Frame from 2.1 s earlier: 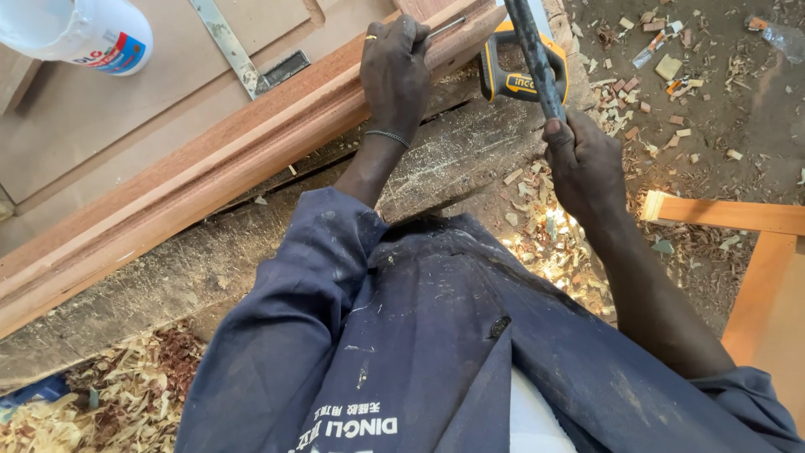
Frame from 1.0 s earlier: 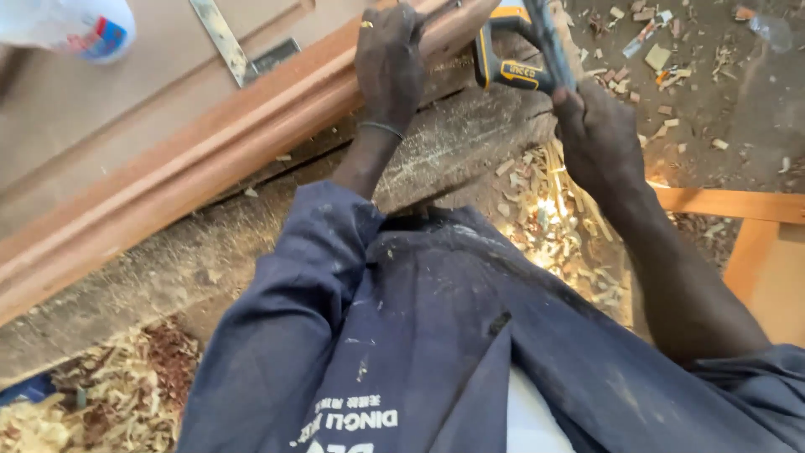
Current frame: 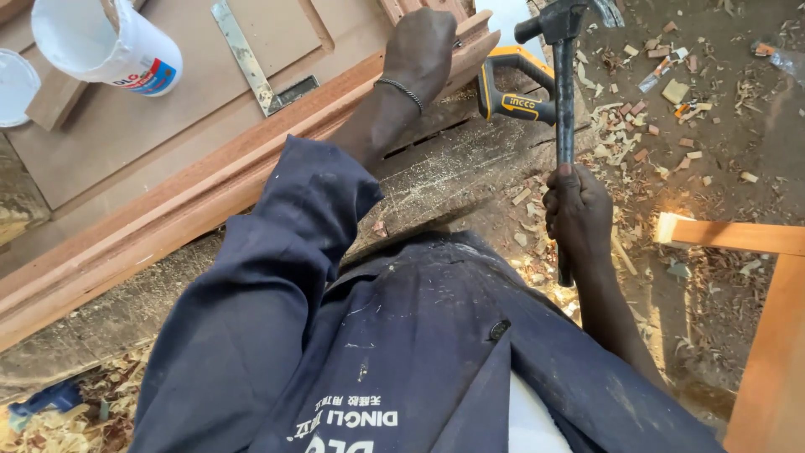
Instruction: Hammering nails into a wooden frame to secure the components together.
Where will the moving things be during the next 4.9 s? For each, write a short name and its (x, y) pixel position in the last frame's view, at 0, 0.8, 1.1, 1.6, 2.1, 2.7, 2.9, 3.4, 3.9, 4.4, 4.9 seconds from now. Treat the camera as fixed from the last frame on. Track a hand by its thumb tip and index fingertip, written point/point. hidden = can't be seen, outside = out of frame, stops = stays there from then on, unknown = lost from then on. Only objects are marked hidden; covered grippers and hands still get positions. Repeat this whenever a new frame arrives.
claw hammer: (565, 126) (572, 158) (571, 164) (593, 165) (676, 131) (578, 80) (558, 88) (617, 90) (583, 74) (493, 50) (518, 50)
wooden-handled saw: hidden hidden hidden hidden hidden hidden (548, 18) (548, 18) (548, 18) (552, 16) (523, 4)
wooden toolbox lid: hidden hidden hidden hidden hidden outside outside (508, 44) (505, 56) (461, 61) (461, 61)
left hand: (451, 27)/(442, 51) (437, 58)/(443, 61) (426, 47)/(437, 64) (447, 47)/(438, 46) (546, 155)/(538, 163) (678, 38)/(663, 44) (607, 22)/(611, 31) (499, 79)/(500, 82) (524, 43)/(528, 63) (503, 59)/(485, 65) (532, 51)/(521, 60)
right hand: (565, 165)/(547, 187) (567, 186)/(552, 206) (565, 191)/(551, 211) (588, 192)/(571, 215) (632, 152)/(639, 158) (553, 87)/(551, 92) (527, 102)/(516, 99) (600, 106)/(593, 107) (574, 95)/(573, 90) (536, 72)/(527, 71) (495, 95)/(500, 86)

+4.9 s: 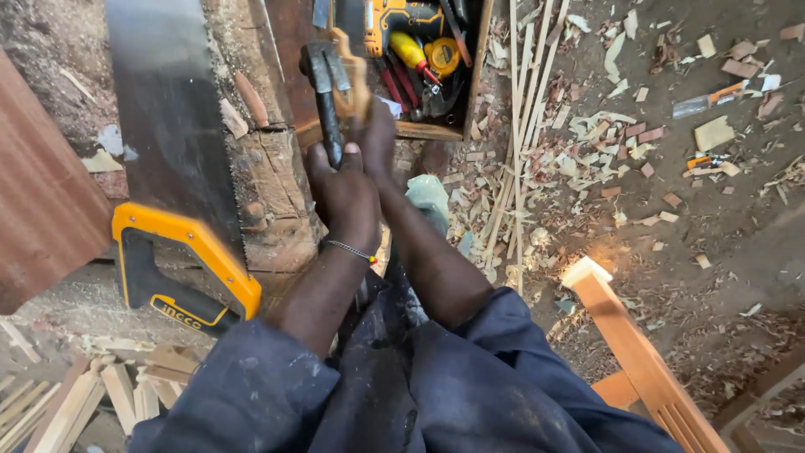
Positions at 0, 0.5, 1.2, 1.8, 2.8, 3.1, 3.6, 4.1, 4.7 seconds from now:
claw hammer: (331, 132) (346, 124) (352, 122) (356, 127) (370, 133) (373, 128) (371, 129) (373, 131) (380, 128)
wooden-handled saw: (352, 57) outside outside (334, 4) (372, 19) stops
left hand: (348, 148)/(338, 144) (362, 141)/(362, 140) (369, 134)/(368, 131) (373, 129)/(360, 122) (383, 140)/(352, 130) (388, 141)/(383, 125) (390, 139)/(370, 125) (390, 141)/(381, 123) (396, 142)/(394, 126)
right hand: (370, 114)/(386, 100) (405, 75)/(389, 51) (404, 64)/(392, 49) (324, 74)/(328, 61) outside outside outside outside outside/(431, 21)

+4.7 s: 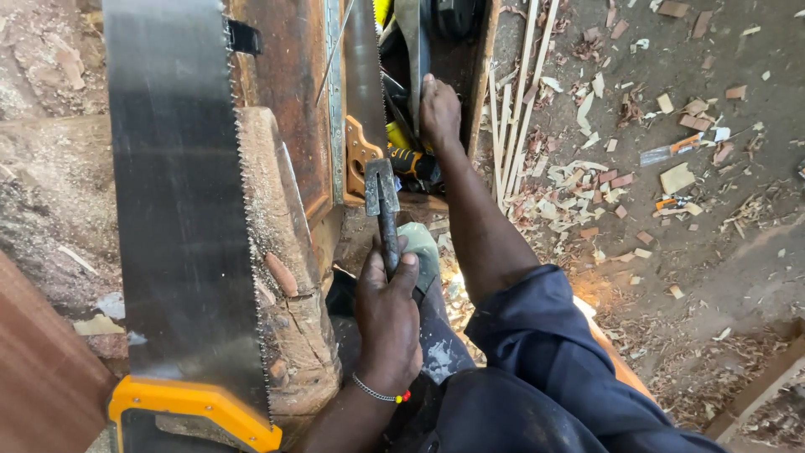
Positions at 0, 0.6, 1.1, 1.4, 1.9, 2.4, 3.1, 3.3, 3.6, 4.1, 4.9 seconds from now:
claw hammer: (389, 237) (392, 236) (392, 242) (389, 239) (392, 238) (413, 240) (401, 245) (420, 275) (471, 373) outside outside
flat silver metal tool: (411, 48) (402, 28) (402, 28) (402, 28) (402, 28) (402, 28) (402, 28) (402, 28) (402, 28) hidden hidden
black and white handled tool: (455, 19) (443, 9) (441, 61) (448, 63) (431, 61) (431, 61) (431, 61) (431, 61) (431, 61) hidden hidden
left hand: (408, 255)/(401, 231) (409, 254)/(401, 228) (410, 256)/(405, 234) (407, 256)/(397, 231) (411, 254)/(408, 235) (430, 256)/(399, 229) (423, 261)/(430, 256) (440, 277)/(444, 260) (523, 358)/(525, 337) outside unknown
right hand: (431, 72)/(421, 100) (447, 27)/outside (466, 87)/(450, 82) (455, 92)/(451, 96) (456, 90)/(456, 113) outside (509, 10)/(502, 36) (473, 234)/(465, 240) (470, 395)/(473, 374) outside outside

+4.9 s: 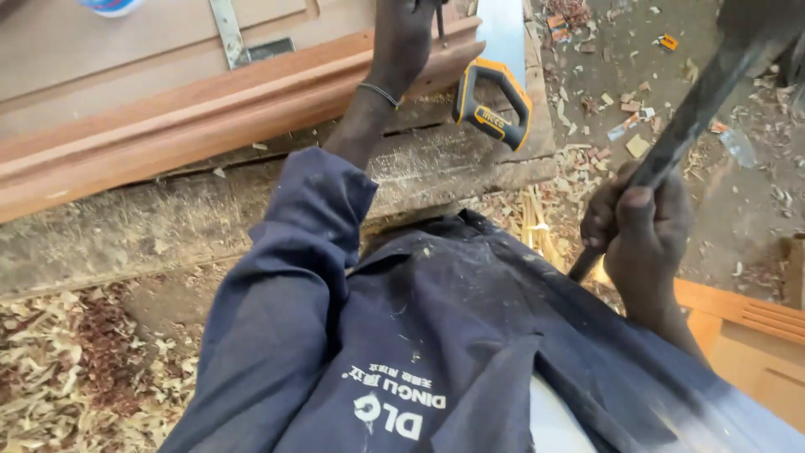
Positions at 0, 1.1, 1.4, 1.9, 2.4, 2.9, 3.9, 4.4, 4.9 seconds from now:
claw hammer: (667, 145) (626, 85) (613, 80) (622, 73) (593, 39) (589, 60) outside (693, 26) (601, 59)
large steel nail punch: hidden hidden hidden hidden hidden hidden (401, 12) (323, 43) (204, 105)
right hand: (641, 182)/(625, 184) (627, 114)/(609, 135) (620, 107)/(600, 132) (627, 98)/(607, 114) (599, 59)/(608, 86) (633, 84)/(632, 81) outside/(804, 13) (690, 43)/(668, 85) (601, 103)/(594, 123)

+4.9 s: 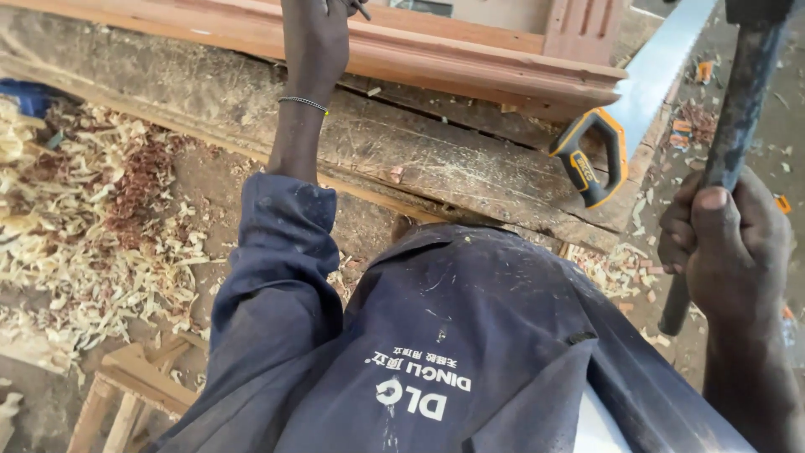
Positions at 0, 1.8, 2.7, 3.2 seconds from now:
claw hammer: (729, 145) (480, 131) (532, 116) (514, 176)
large steel nail punch: (360, 9) hidden (289, 43) outside
left hand: outside outside (328, 29)/(325, 18) (409, 1)/outside
right hand: (707, 182)/(686, 201) (458, 161)/(463, 175) (510, 142)/(500, 153) (484, 196)/(481, 214)

